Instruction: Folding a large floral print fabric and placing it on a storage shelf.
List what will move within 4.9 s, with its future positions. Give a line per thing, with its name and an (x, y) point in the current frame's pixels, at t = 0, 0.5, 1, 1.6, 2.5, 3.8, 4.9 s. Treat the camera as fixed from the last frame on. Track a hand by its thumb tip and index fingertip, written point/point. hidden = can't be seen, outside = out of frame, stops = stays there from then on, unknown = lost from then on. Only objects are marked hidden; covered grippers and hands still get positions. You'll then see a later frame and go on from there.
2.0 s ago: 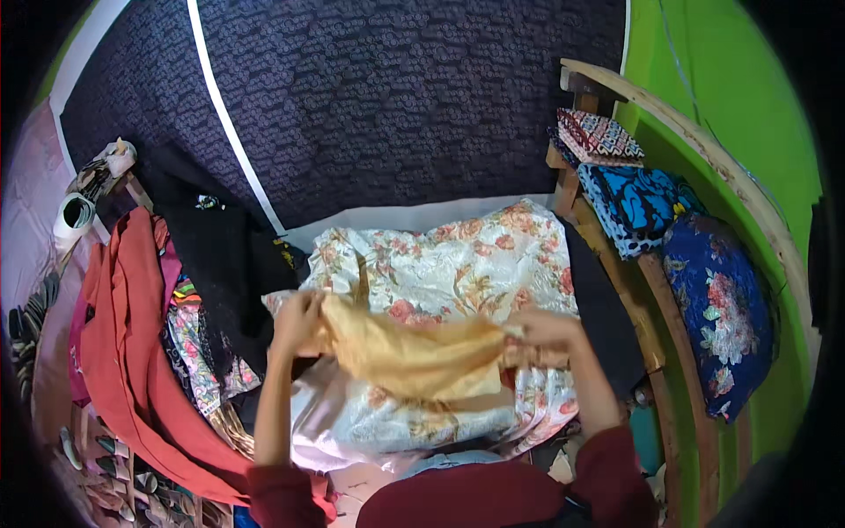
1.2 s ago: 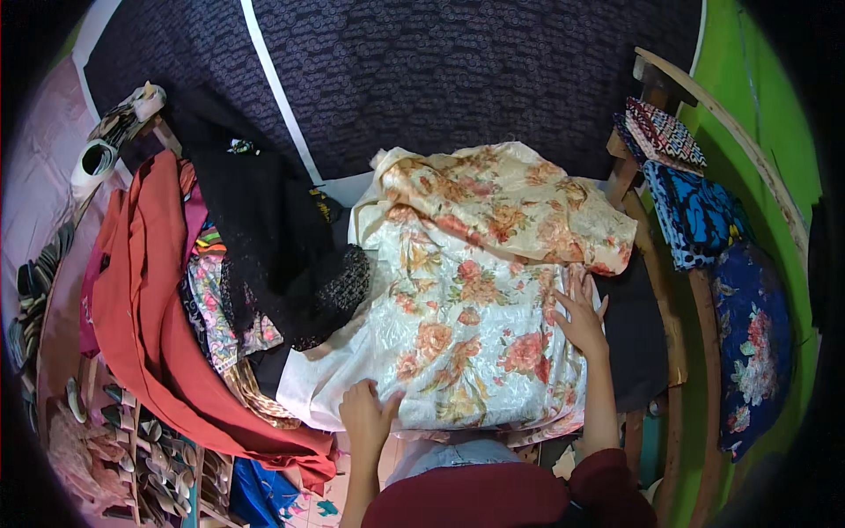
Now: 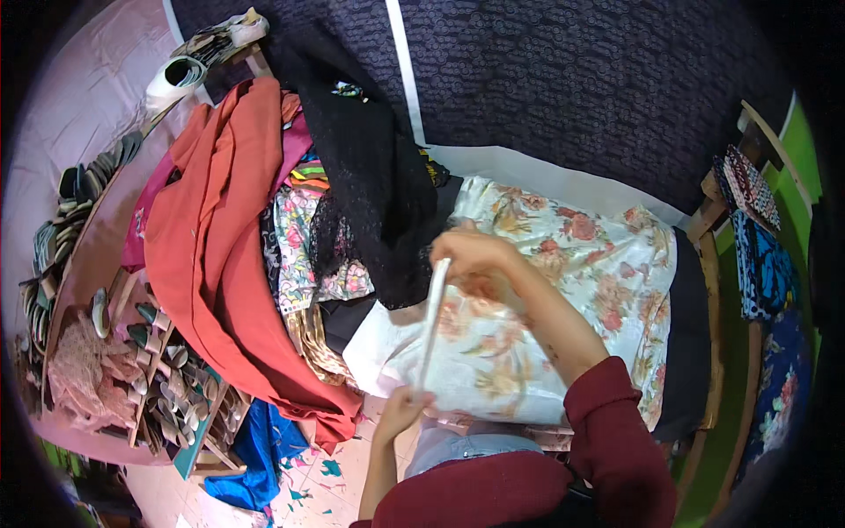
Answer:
large white floral print fabric: (535, 310) (539, 315) (540, 328) (546, 348) (543, 357) (529, 349) (526, 303)
left hand: (420, 395)/(420, 396) (363, 367)/(359, 369) (354, 355)/(352, 370) (327, 323)/(339, 316) (324, 306)/(335, 311) (378, 349)/(374, 339) (419, 237)/(415, 235)
right hand: (450, 283)/(445, 273) (439, 300)/(424, 265) (637, 434)/(649, 430) (684, 446)/(673, 437) (671, 420)/(667, 416) (652, 432)/(663, 429) (475, 242)/(481, 247)

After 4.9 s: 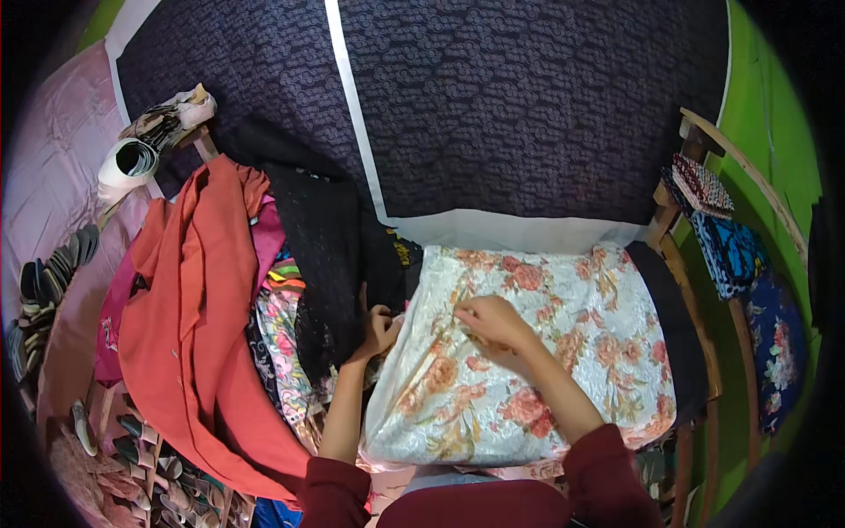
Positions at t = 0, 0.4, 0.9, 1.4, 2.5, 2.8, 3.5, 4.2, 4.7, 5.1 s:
large white floral print fabric: (522, 356) (518, 354) (519, 345) (522, 346) (533, 351) (538, 355) (557, 358) (555, 371) (539, 394) (541, 450)
left hand: (402, 319)/(396, 317) (404, 337)/(397, 336) (399, 330)/(394, 318) (392, 328)/(399, 321) (380, 296)/(381, 300) (398, 350)/(374, 331) (443, 386)/(422, 362) (356, 413)/(348, 392) (396, 450)/(392, 427) (319, 431)/(326, 410)
right hand: (462, 314)/(467, 316) (424, 278)/(439, 290) (416, 261)/(419, 273) (462, 334)/(463, 306) (666, 304)/(660, 317) (655, 341)/(651, 344) (665, 361)/(660, 370) (673, 397)/(680, 369) (643, 428)/(647, 416) (688, 452)/(686, 439)

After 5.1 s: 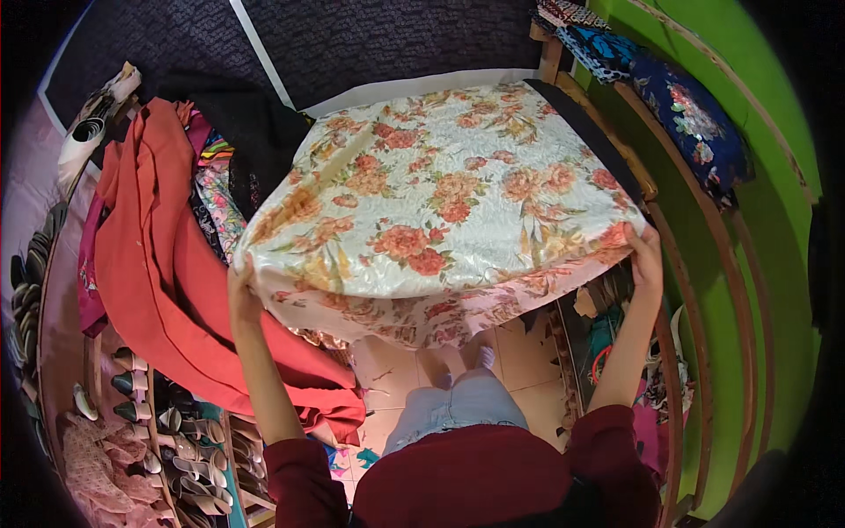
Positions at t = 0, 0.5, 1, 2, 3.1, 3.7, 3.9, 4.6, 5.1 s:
large white floral print fabric: (436, 211) (447, 258) (470, 387) (459, 492) (462, 393) (441, 327) (428, 323) (430, 326) (454, 324)
left hand: (247, 259)/(253, 245) (317, 354)/(312, 338) (316, 461)/(300, 430) outside/(270, 515) (215, 337)/(212, 303) (117, 259)/(121, 239) (160, 270)/(158, 257) (177, 274)/(179, 268) (197, 268)/(180, 243)
right hand: (626, 225)/(620, 216) (608, 341)/(605, 336) (634, 462)/(640, 441) (678, 517)/(687, 501) (699, 264)/(703, 219) (735, 141)/(742, 93) (665, 128)/(677, 102) (651, 162)/(642, 123) (678, 145)/(686, 92)

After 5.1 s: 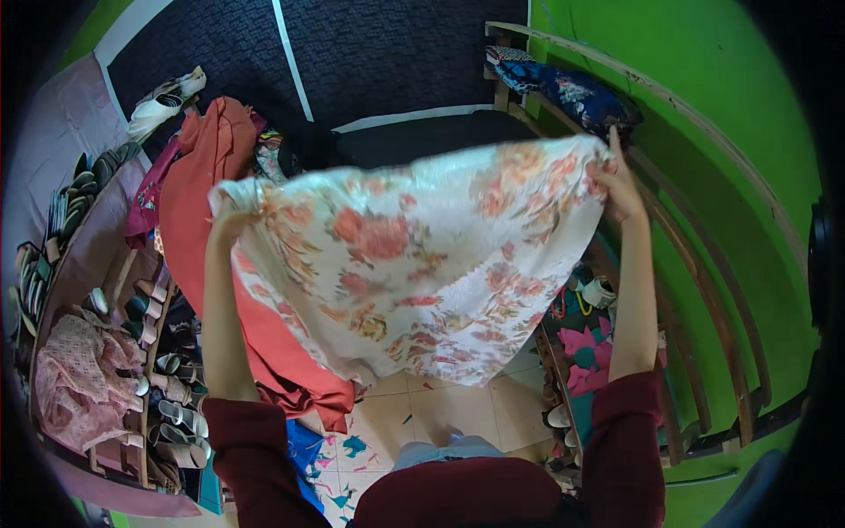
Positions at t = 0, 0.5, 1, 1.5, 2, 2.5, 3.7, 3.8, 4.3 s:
large white floral print fabric: (416, 264) (415, 265) (424, 263) (433, 252) (422, 260) (428, 298) (364, 351) (371, 353) (386, 326)
left hand: (257, 212)/(246, 194) (243, 199)/(236, 194) (264, 207)/(229, 174) (248, 195)/(250, 178) (260, 210)/(256, 206) (211, 302)/(193, 293) (399, 255)/(391, 187) (415, 259)/(375, 170) (306, 353)/(354, 270)
right hand: (585, 165)/(607, 129) (582, 167)/(574, 155) (577, 157)/(586, 126) (588, 162)/(585, 155) (585, 169)/(582, 167) (658, 265)/(655, 264) (425, 237)/(385, 241) (445, 235)/(407, 238) (469, 198)/(472, 202)

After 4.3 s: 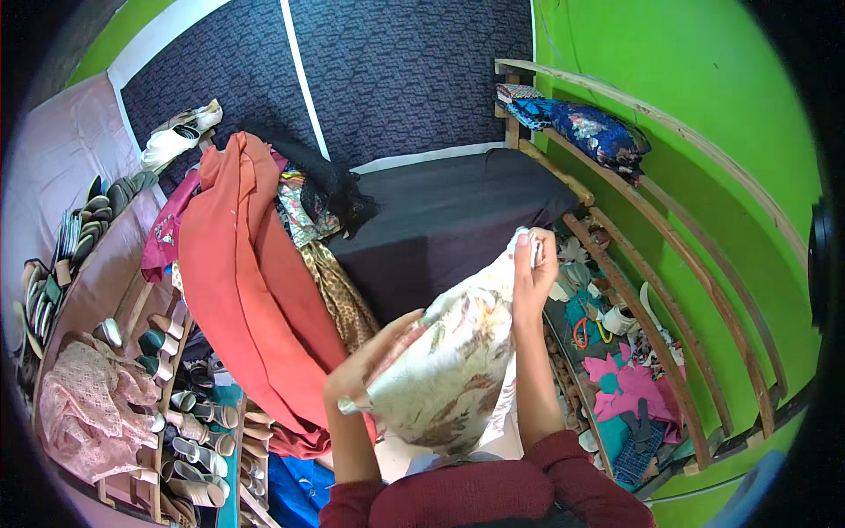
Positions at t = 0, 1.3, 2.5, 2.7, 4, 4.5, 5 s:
large white floral print fabric: (446, 363) (437, 251) (437, 260) (441, 253) (434, 268) (420, 281) (417, 269)
left hand: (370, 394)/(409, 309) (345, 126)/(344, 125) (322, 157)/(324, 153) (327, 150)/(324, 144) (438, 212)/(415, 209) (405, 217)/(400, 194) (392, 198)/(386, 176)
right hand: (517, 236)/(519, 240) (532, 165)/(538, 143) (518, 148)/(517, 131) (522, 156)/(525, 136) (459, 330)/(477, 312) (460, 340)/(463, 332) (482, 279)/(479, 281)

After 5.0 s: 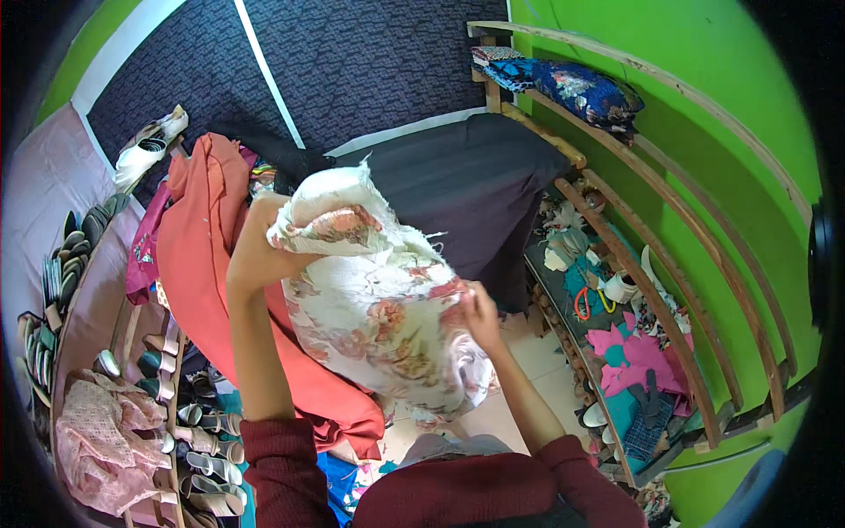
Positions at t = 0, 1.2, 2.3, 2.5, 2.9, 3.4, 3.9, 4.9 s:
large white floral print fabric: (383, 304) (289, 303) (435, 103) (443, 135) (449, 140) (436, 150) (418, 188) (404, 190)
left hand: (333, 245)/(324, 219) (161, 199)/(151, 188) (294, 101)/(289, 104) (325, 119)/(321, 121) (356, 98)/(354, 100) (339, 151)/(341, 145) (336, 176)/(322, 170) (378, 239)/(362, 231)
right hand: (464, 295)/(461, 295) (429, 368)/(425, 357) (512, 46)/(511, 37) (517, 82)/(514, 78) (534, 101)/(529, 95) (504, 157)/(500, 148) (417, 227)/(408, 220) (472, 189)/(479, 183)

